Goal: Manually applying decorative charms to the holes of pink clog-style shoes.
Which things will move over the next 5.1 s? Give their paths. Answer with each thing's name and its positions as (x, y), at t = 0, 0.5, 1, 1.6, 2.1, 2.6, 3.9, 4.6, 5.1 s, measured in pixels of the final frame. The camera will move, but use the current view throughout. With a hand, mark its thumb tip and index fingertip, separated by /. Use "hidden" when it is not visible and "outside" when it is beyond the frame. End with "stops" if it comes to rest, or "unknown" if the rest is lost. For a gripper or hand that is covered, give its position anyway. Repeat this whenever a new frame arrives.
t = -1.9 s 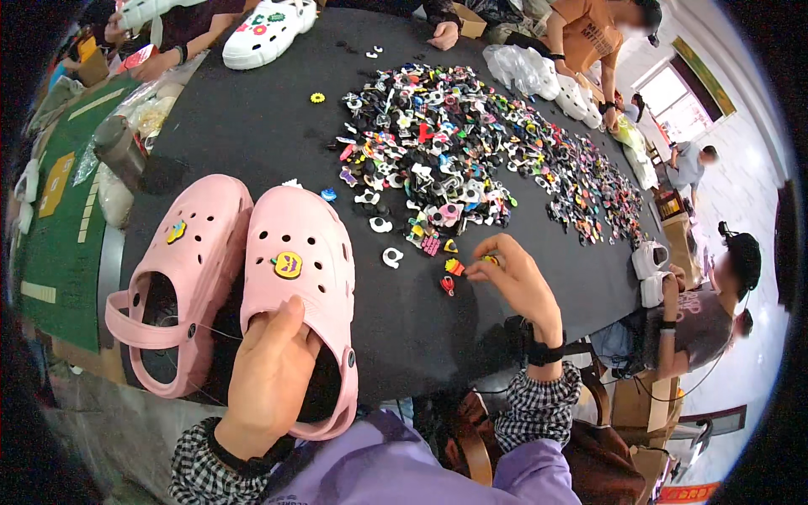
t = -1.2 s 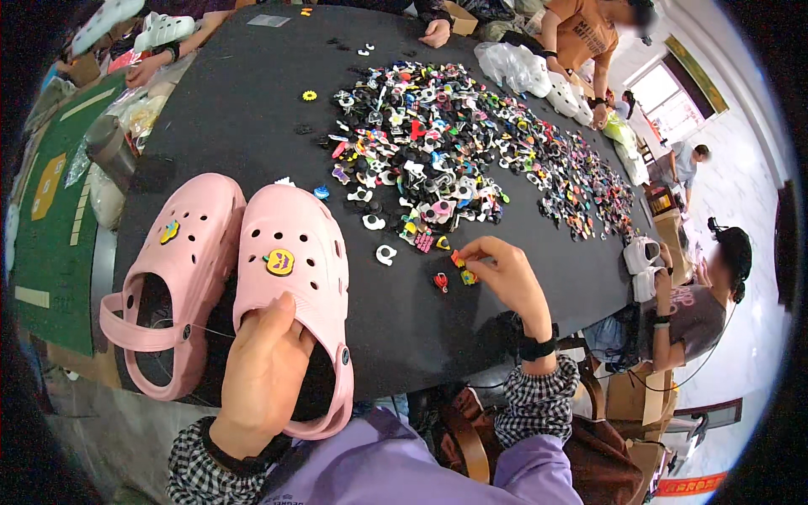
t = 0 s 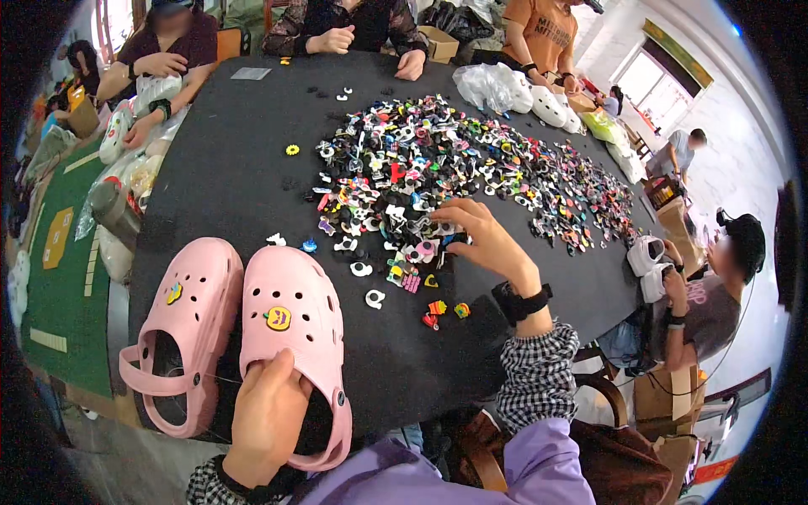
black and blue charm: hidden hidden hidden hidden hidden hidden (459, 229) (504, 257) hidden
right hand: (454, 244)/(440, 216) (476, 217)/(476, 211) (494, 207)/(485, 202) (485, 209)/(480, 201) (478, 220)/(480, 212) (476, 216)/(472, 205) (469, 212)/(466, 214) (510, 274)/(517, 268) (473, 213)/(475, 189)

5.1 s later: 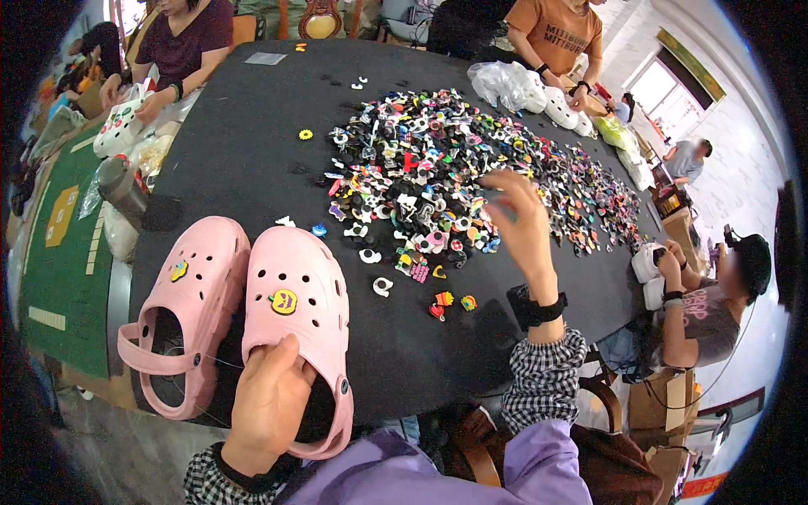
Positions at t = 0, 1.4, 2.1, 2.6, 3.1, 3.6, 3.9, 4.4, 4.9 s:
pink clog with yellow pumpkin charm: (297, 322) (308, 322) (302, 321) (331, 339) (306, 323) (312, 322) (316, 317) (312, 320) (315, 344)
bright green black-backed charm: hidden hidden hidden hidden hidden (497, 194) (485, 205) (468, 216) (359, 315)
left hand: (289, 338)/(294, 301) (317, 356)/(327, 334) (317, 375)/(320, 318) (356, 407)/(334, 351) (314, 385)/(297, 328) (313, 371)/(317, 308) (310, 326)/(329, 306) (296, 328)/(327, 311) (282, 354)/(318, 331)
right hand: (486, 206)/(489, 182) (458, 198)/(452, 196) (460, 201)/(466, 193) (448, 213)/(430, 203) (437, 211)/(436, 201) (493, 200)/(493, 193) (484, 215)/(474, 199) (482, 213)/(470, 206) (365, 320)/(355, 309)

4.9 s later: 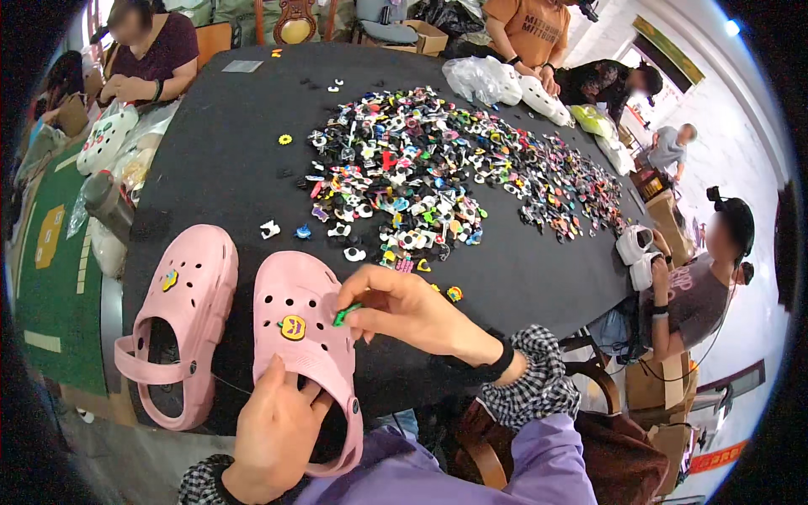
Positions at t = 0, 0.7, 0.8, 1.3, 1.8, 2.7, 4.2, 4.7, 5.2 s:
bright green black-backed charm: (345, 313) (320, 306) (322, 307) (430, 215) hidden hidden hidden hidden hidden
light green avocado-like charm: hidden hidden hidden hidden (447, 209) (399, 258) (476, 217) (463, 211) (360, 304)
left hand: (273, 356)/(306, 332) (302, 346)/(321, 325) (306, 348)/(324, 328) (308, 351)/(325, 335) (310, 352)/(333, 338) (323, 361)/(351, 358) (294, 373)/(322, 349) (315, 367)/(333, 349) (323, 363)/(347, 353)
right hand: (350, 317)/(340, 308) (323, 316)/(317, 301) (324, 316)/(318, 302) (441, 220)/(435, 199) (440, 215)/(445, 206) (408, 263)/(398, 237) (477, 220)/(482, 213) (464, 219)/(465, 207) (364, 309)/(359, 293)

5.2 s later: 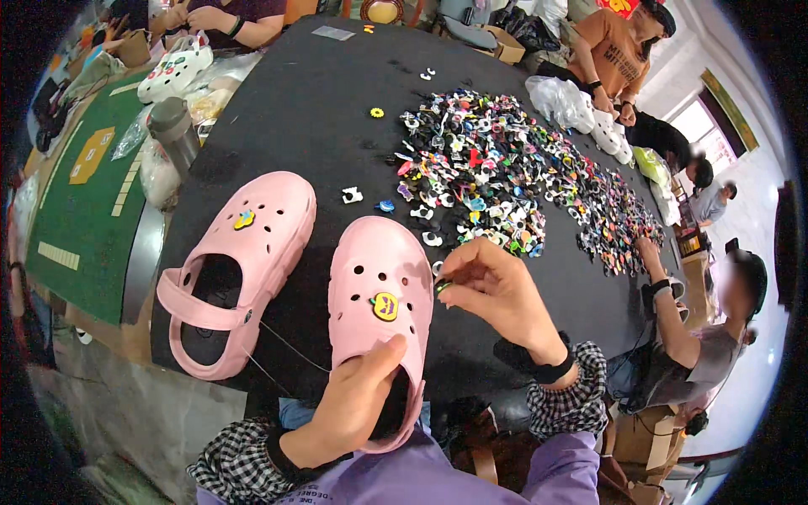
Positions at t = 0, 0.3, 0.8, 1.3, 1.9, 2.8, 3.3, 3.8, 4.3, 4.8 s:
light green avocado-like charm: (442, 287) (416, 283) (401, 279) (397, 277) (397, 281) (388, 282) (390, 286) (401, 290) (398, 283) (393, 282)
left hand: (393, 337)/(414, 332) (400, 339)/(417, 349) (399, 332)/(422, 347) (395, 322)/(418, 328) (395, 326)/(410, 322) (392, 343)/(411, 336) (393, 351)/(407, 336) (401, 358)/(415, 360) (385, 348)/(385, 312) (371, 349)/(378, 315)
right hand: (444, 292)/(443, 275) (421, 290)/(421, 271) (412, 281)/(412, 268) (404, 271)/(403, 222) (395, 285)/(386, 229) (386, 281)/(385, 229) (391, 291)/(388, 227) (401, 292)/(398, 233) (431, 286)/(428, 239) (559, 222)/(555, 215)

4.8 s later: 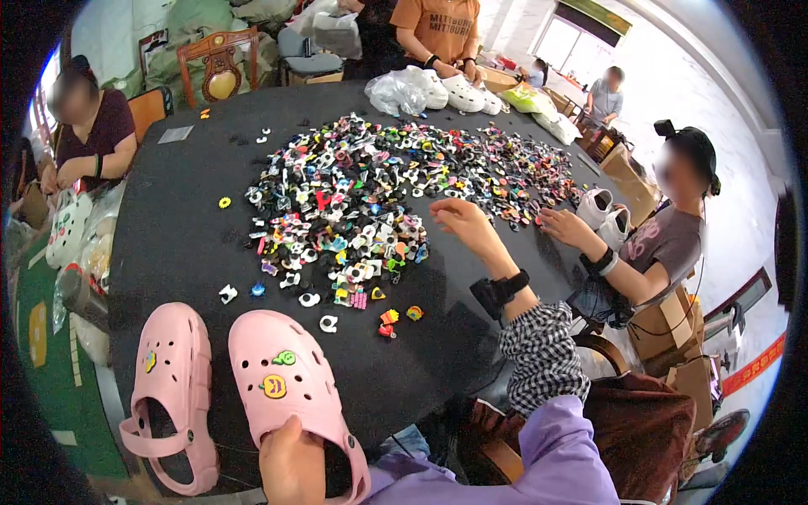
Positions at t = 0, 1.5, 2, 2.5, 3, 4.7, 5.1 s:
pink clog with yellow pumpkin charm: (290, 401) (295, 402) (290, 401) (296, 396) (291, 399) (277, 382) (278, 380)
round green charm: hidden (433, 195) (421, 207) (414, 219) (423, 210) (256, 356) (284, 335)
left hand: (291, 424)/(291, 390) (289, 425)/(299, 395) (302, 424)/(297, 385) (323, 429)/(326, 407) (311, 410)/(332, 410) (291, 405)/(295, 368) (291, 409)/(292, 365)
right hand: (437, 212)/(432, 207) (432, 197)/(430, 188) (429, 205)/(414, 195) (423, 216)/(412, 207) (427, 211)/(420, 205) (266, 357)/(249, 346) (287, 343)/(281, 328)

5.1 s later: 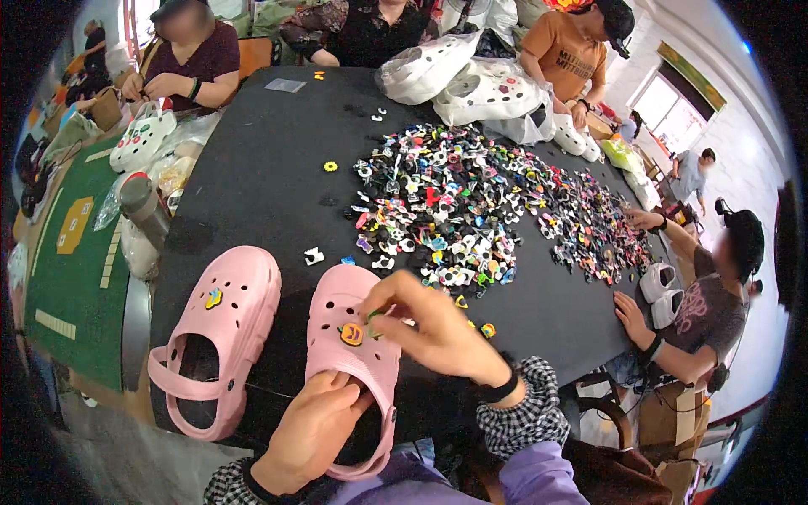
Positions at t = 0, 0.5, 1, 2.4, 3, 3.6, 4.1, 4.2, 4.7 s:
blue, white and red charm: hidden hidden hidden hidden hidden (410, 205) (381, 247) (388, 242) (335, 299)
right hand: (375, 325)/(374, 309) (468, 229)/(456, 227) (450, 224)/(455, 217) (420, 203)/(433, 199) (403, 201)/(394, 192) (415, 207)/(412, 202) (384, 244)/(374, 241) (391, 237)/(382, 235) (338, 290)/(336, 284)

